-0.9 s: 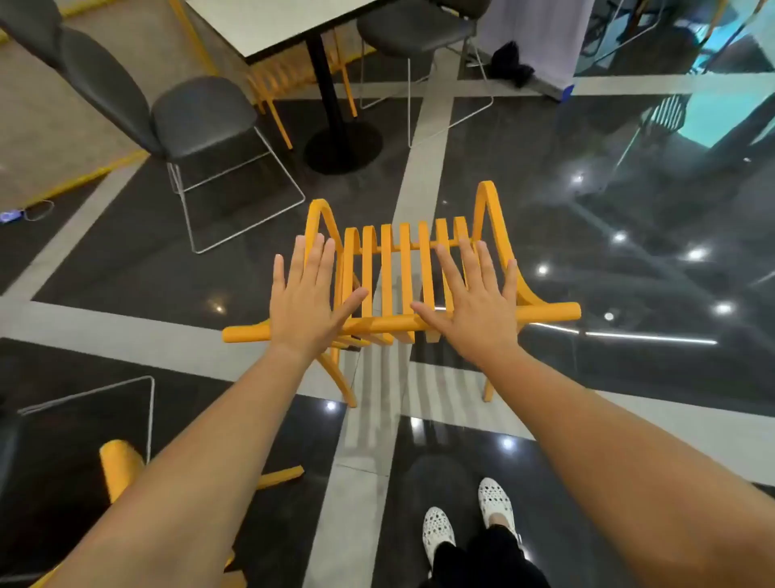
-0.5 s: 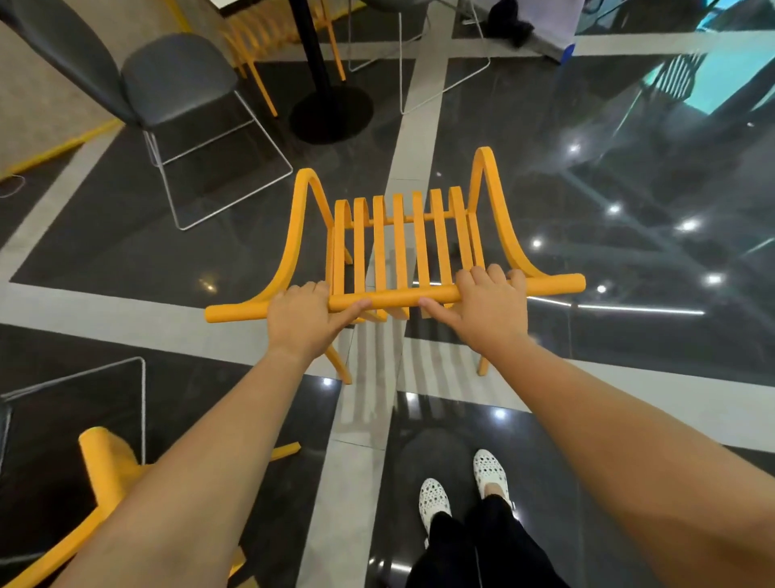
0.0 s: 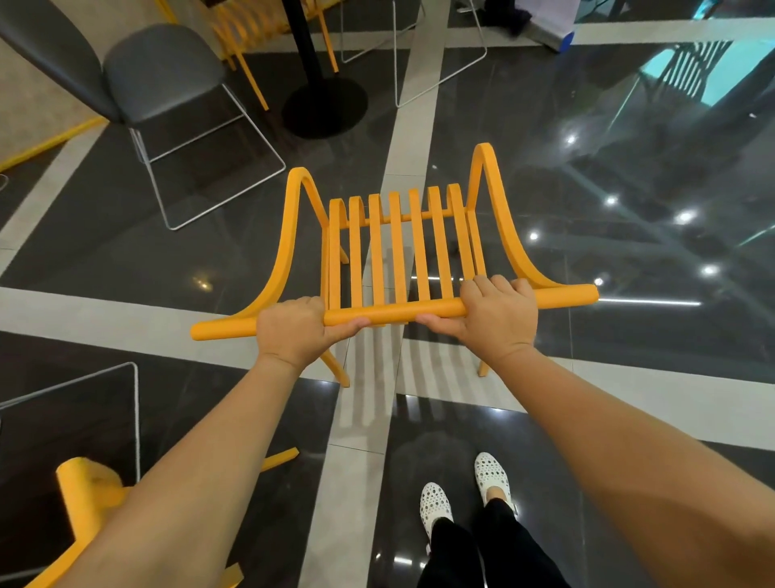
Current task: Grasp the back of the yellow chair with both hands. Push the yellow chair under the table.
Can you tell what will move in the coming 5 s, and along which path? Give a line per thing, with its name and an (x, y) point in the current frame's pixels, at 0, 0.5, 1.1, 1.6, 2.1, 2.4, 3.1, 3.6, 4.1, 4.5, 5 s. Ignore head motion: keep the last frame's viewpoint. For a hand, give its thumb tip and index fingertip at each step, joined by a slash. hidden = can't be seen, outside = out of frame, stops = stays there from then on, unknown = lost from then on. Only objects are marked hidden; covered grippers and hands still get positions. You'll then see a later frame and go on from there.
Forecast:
yellow slatted armchair: (396, 264) (393, 251) (409, 198) (429, 137) (433, 77) (429, 39) outside outside outside outside outside
left hand: (361, 315)/(315, 330) (366, 296)/(320, 315) (380, 236)/(336, 255) (401, 165)/(359, 189) (408, 100)/(370, 128) (410, 62)/(374, 92) (419, 13)/(390, 45) outside/(388, 19) outside/(383, 1) outside outside
right hand: (423, 304)/(474, 307) (429, 295)/(478, 288) (437, 235)/(482, 232) (447, 165)/(490, 159) (450, 100)/(486, 97) (449, 59)/(481, 59) (451, 11)/(476, 5) outside outside outside outside

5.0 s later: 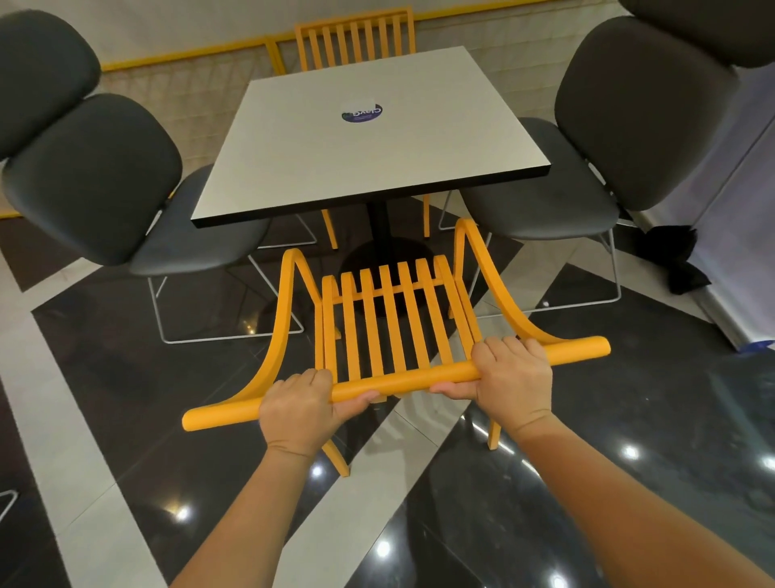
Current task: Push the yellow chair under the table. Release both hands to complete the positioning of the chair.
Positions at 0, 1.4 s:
yellow slatted armchair: (394, 336) (368, 294)
left hand: (371, 381)/(322, 401) (339, 319)/(299, 342)
right hand: (433, 376)/(485, 367) (394, 320)/(442, 319)

